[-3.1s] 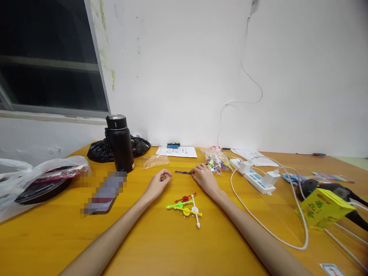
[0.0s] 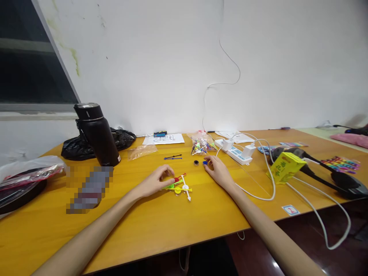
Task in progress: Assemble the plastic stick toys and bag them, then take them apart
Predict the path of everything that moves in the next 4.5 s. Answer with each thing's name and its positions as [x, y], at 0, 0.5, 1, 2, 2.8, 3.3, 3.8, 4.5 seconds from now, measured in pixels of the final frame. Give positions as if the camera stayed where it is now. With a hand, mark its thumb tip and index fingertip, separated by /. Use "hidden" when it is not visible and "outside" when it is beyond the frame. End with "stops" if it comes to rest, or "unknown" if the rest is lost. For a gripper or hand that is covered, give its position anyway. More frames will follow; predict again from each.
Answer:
red plastic arrow stick: [178, 178] [178, 178] [178, 178] [173, 171] [176, 158] [173, 166] [173, 162] [174, 160]
small red plastic disc: [177, 179] [177, 179] [177, 179] [174, 172] [176, 159] [172, 167] [163, 166] hidden
green plastic arrow toy: [171, 186] [166, 179] [164, 175] [163, 173] [171, 181] stops
left hand: [176, 180]/[175, 177] [173, 178]/[172, 180] [172, 175]/[171, 176] [171, 173]/[172, 173] [175, 173]/[176, 166] [174, 169]/[175, 171] [167, 166]/[168, 170] [166, 161]/[166, 167]
right hand: [206, 164]/[204, 160] [200, 159]/[197, 157] [177, 156]/[175, 156] [177, 172]/[174, 172] [178, 162]/[175, 161] [177, 168]/[173, 167] [177, 164]/[175, 165] [177, 162]/[175, 159]

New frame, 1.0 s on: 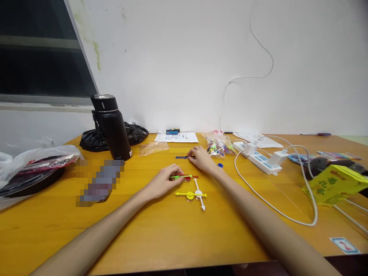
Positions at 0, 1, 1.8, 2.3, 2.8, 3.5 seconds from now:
red plastic arrow stick: [187, 176] [186, 174] [192, 160] [189, 170] [189, 165] [189, 162]
small red plastic disc: [186, 177] [187, 175] [191, 162] [187, 170] [177, 168] hidden
green plastic arrow toy: [176, 178] [176, 175] [183, 186] stops
left hand: [184, 178]/[183, 180] [183, 176]/[184, 176] [189, 177]/[189, 169] [189, 173]/[189, 175] [180, 168]/[181, 173] [179, 162]/[179, 168]
right hand: [190, 157]/[188, 157] [190, 175]/[186, 175] [193, 165]/[190, 163] [192, 172]/[187, 170] [193, 167]/[190, 168] [192, 164]/[190, 160]

